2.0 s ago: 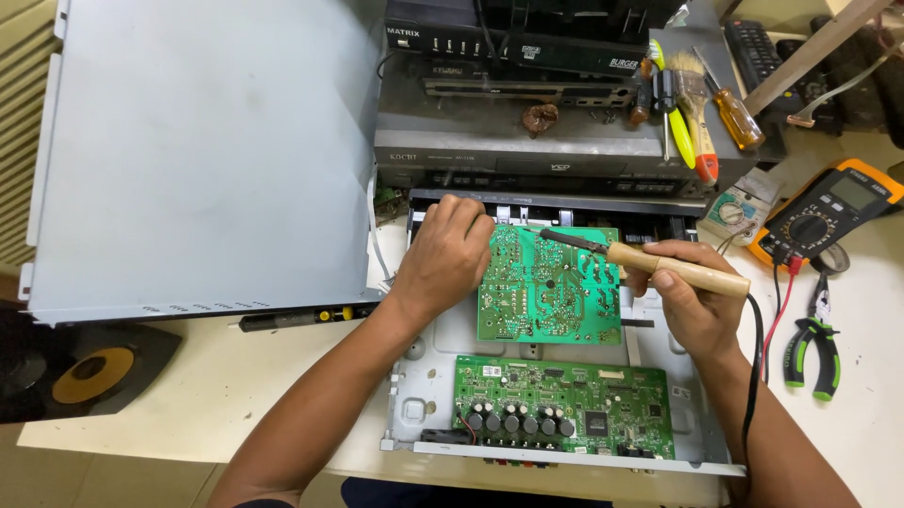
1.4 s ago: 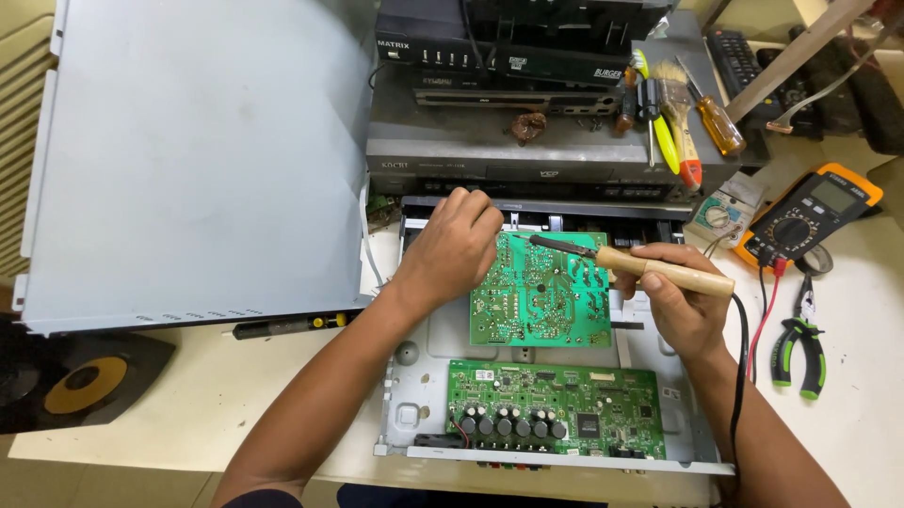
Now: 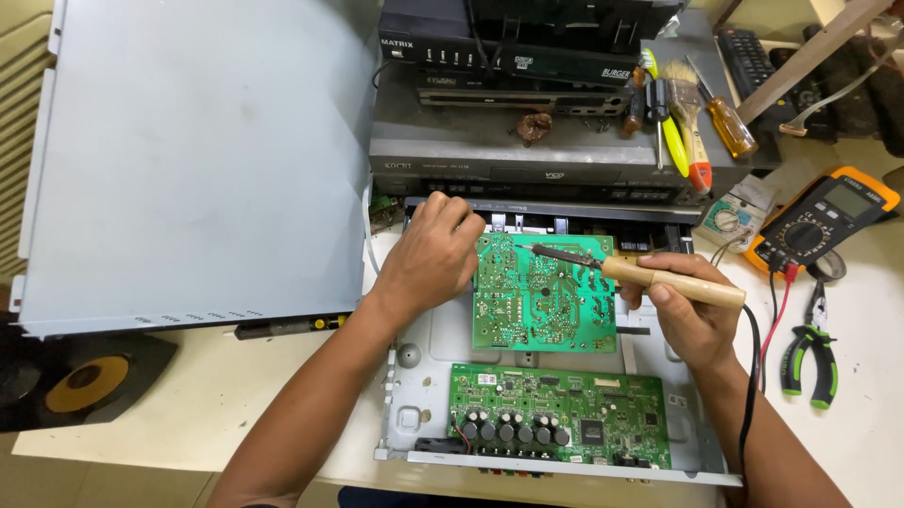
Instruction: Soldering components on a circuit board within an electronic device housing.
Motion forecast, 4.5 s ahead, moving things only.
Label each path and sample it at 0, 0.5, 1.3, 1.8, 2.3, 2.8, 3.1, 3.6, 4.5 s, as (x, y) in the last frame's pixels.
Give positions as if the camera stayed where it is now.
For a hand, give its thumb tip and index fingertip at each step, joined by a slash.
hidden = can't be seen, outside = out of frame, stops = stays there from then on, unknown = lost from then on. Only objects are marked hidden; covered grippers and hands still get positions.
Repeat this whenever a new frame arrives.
wooden-handled soldering iron: (631, 274) (623, 277) (623, 287) (617, 291) stops
left hand: (466, 239)/(471, 236) (458, 239)/(470, 245) (469, 260)/(471, 263) (470, 266)/(468, 268) (465, 265)/(471, 266) (458, 260)/(465, 261) (460, 262)/(468, 266) (464, 258)/(469, 260) (467, 258)/(470, 263)
right hand: (655, 289)/(640, 261) (647, 297)/(633, 267) (650, 304)/(633, 274) (641, 308)/(626, 279) (630, 307)/(617, 282) (625, 306)/(612, 279) (637, 302)/(623, 276) stops

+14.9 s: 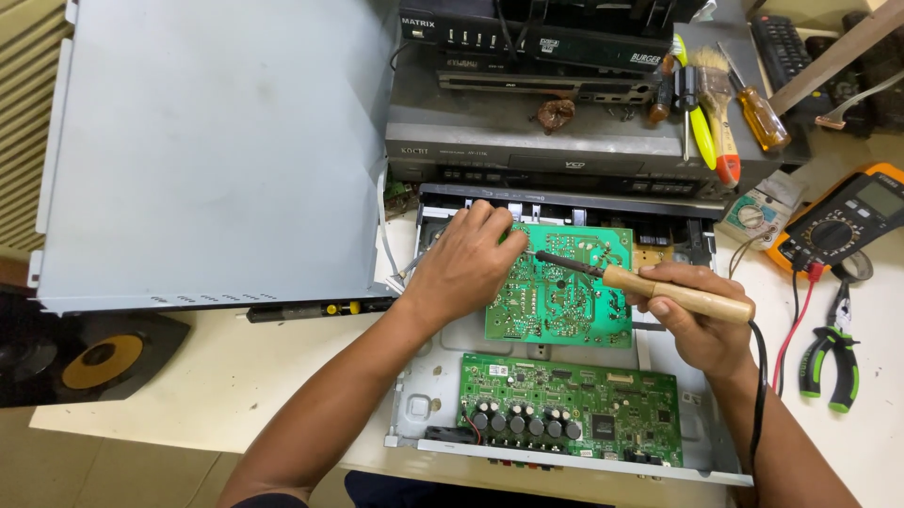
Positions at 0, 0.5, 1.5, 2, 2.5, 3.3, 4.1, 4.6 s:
green spool of solder wire: (503, 234) (504, 237) (485, 223) (480, 218) (438, 210) hidden (459, 247) (462, 238)
left hand: (495, 245)/(503, 249) (501, 241)/(505, 249) (483, 247)/(492, 235) (479, 241)/(496, 224) (471, 217)/(473, 215) (475, 226)/(477, 225) (477, 254)/(466, 234) (476, 234)/(475, 219)

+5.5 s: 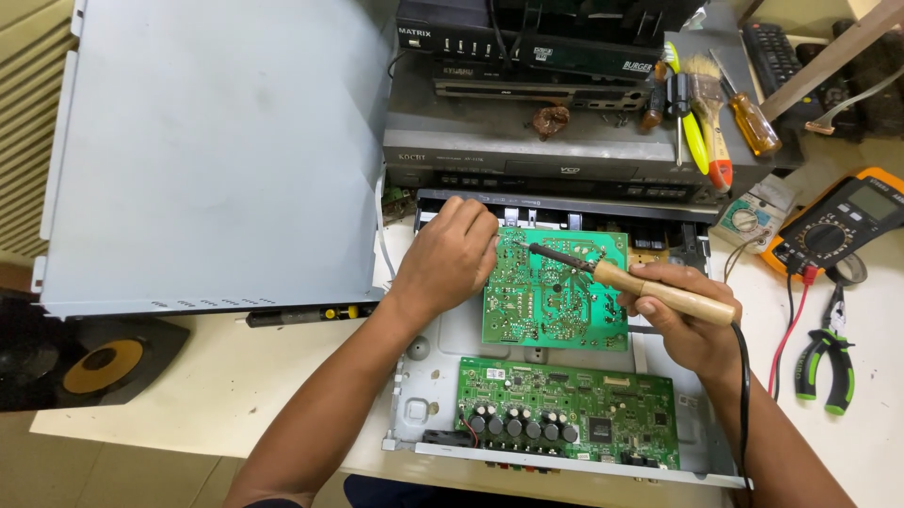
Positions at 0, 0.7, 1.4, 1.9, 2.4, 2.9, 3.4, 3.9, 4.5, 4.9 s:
left hand: (493, 235)/(488, 234) (509, 237)/(494, 236) (490, 243)/(491, 235) (479, 241)/(485, 238) (475, 234)/(482, 243) (484, 233)/(485, 244) (484, 234)/(486, 245) (481, 231)/(484, 243) (482, 235)/(485, 244) (484, 238)/(484, 245)

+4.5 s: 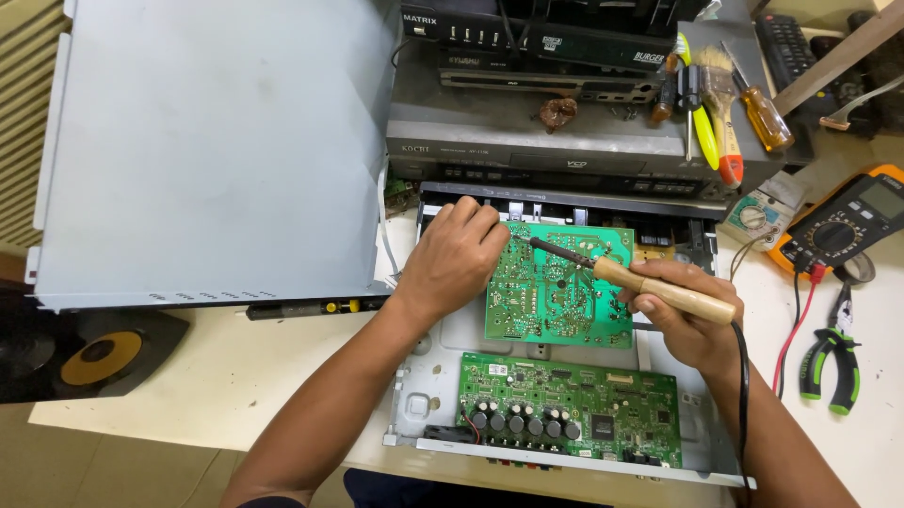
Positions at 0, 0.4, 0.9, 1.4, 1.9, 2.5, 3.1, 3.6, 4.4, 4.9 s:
wooden-handled soldering iron: (623, 278) (624, 278) (632, 274) (636, 276) stops
right hand: (639, 299)/(637, 268) (640, 297)/(638, 267) (649, 297)/(645, 269) (654, 295)/(651, 265) (653, 297)/(649, 268) (650, 297)/(647, 270) (651, 298)/(648, 270) stops

